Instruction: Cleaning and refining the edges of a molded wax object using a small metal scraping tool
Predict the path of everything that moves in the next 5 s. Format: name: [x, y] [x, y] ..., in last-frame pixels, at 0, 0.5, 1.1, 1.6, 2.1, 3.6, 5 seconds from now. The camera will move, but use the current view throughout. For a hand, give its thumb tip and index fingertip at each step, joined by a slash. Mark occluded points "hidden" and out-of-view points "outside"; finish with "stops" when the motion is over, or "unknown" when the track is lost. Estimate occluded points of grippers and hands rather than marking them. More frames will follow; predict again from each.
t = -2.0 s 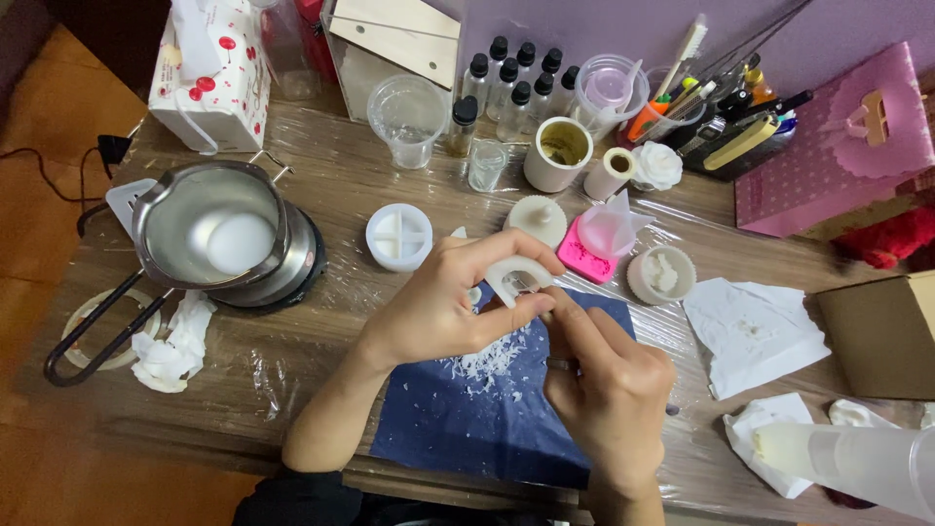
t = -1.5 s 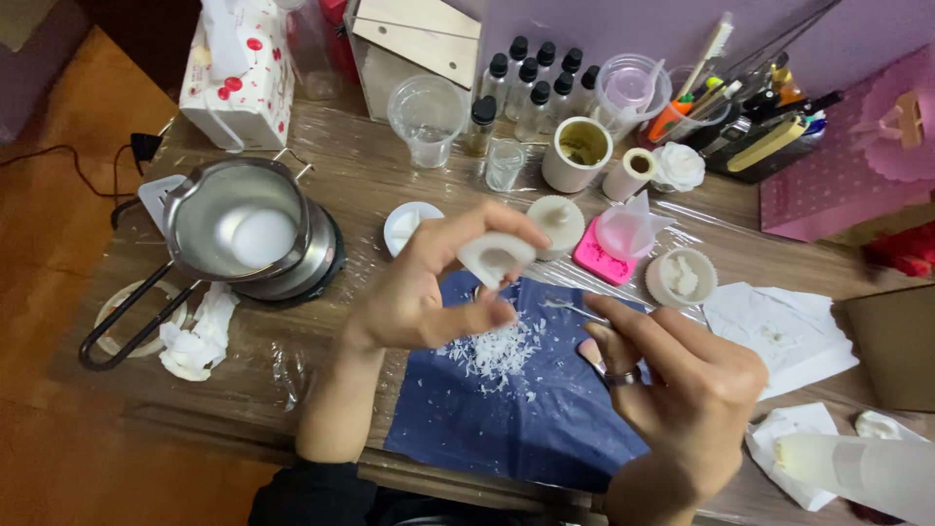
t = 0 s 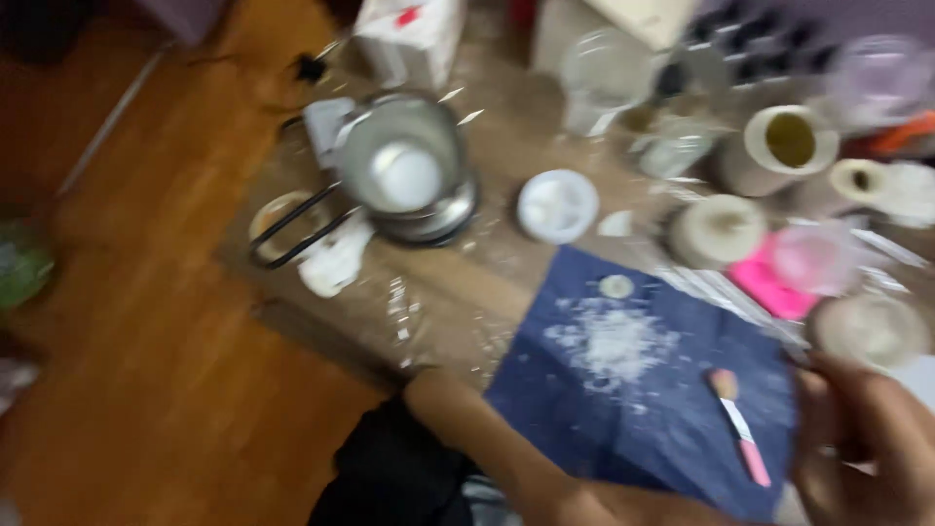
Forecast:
white molded wax piece: hidden hidden hidden [734, 254] [748, 325] [721, 323] [739, 329]
small metal scraping tool: hidden [757, 344] [783, 406] [821, 377] [770, 352] [726, 344] [742, 364]
right hand: [806, 377]/[795, 368] [778, 374]/[764, 353] [795, 390]/[792, 406] [837, 389]/[816, 385] [789, 385]/[790, 349] [775, 388]/[755, 340] [793, 402]/[788, 359]

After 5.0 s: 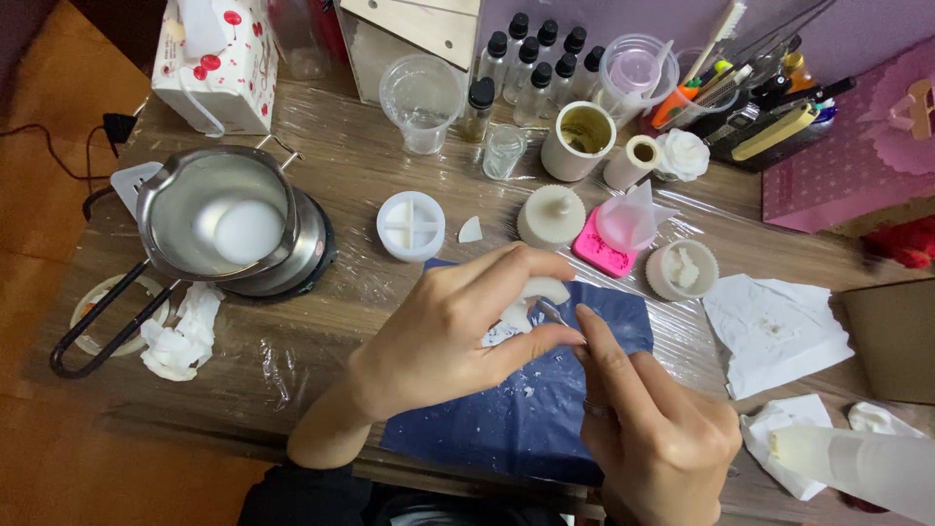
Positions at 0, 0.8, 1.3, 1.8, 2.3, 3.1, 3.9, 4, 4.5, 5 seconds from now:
small metal scraping tool: [561, 321] [556, 322] [555, 326] [550, 325] [556, 311] [574, 312] [563, 308] [562, 309] [579, 304] [588, 313]
left hand: [576, 337]/[569, 279] [565, 329]/[569, 299] [560, 332]/[577, 306] [557, 333]/[576, 312] [564, 319]/[579, 303] [570, 320]/[585, 278] [591, 319]/[591, 303] [595, 326]/[592, 306] [592, 324]/[586, 285] [568, 322]/[579, 312]
right hand: [603, 341]/[590, 307] [606, 347]/[575, 305] [617, 367]/[575, 314] [616, 364]/[573, 316] [606, 340]/[570, 304] [615, 322]/[595, 292] [615, 334]/[582, 309] [609, 332]/[582, 325] [627, 323]/[603, 289] [607, 335]/[571, 303]

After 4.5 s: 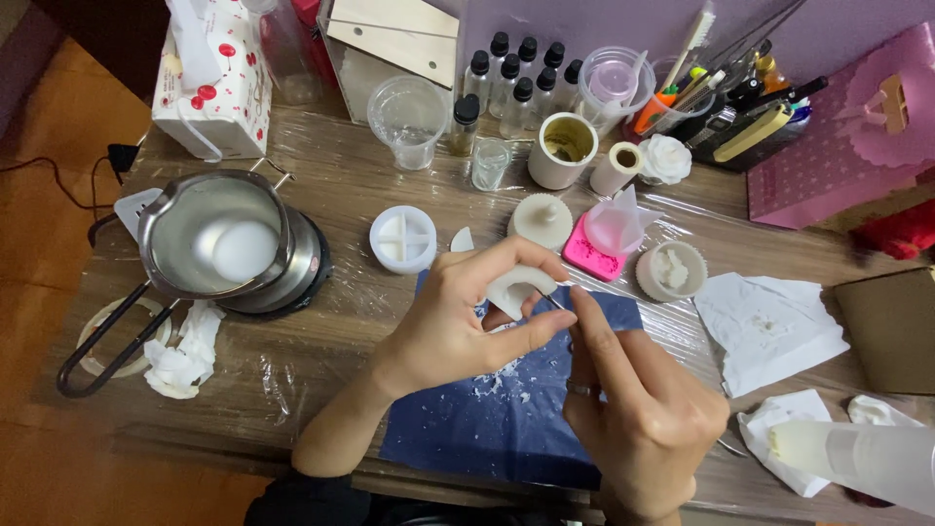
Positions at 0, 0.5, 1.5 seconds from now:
white molded wax piece: [519, 289] [517, 304] [520, 314]
small metal scraping tool: [558, 305] [567, 314] [585, 331]
left hand: [568, 324]/[560, 287] [545, 322]/[555, 312] [551, 362]/[571, 290]
right hand: [605, 322]/[579, 290] [588, 335]/[551, 305] [609, 334]/[596, 326]

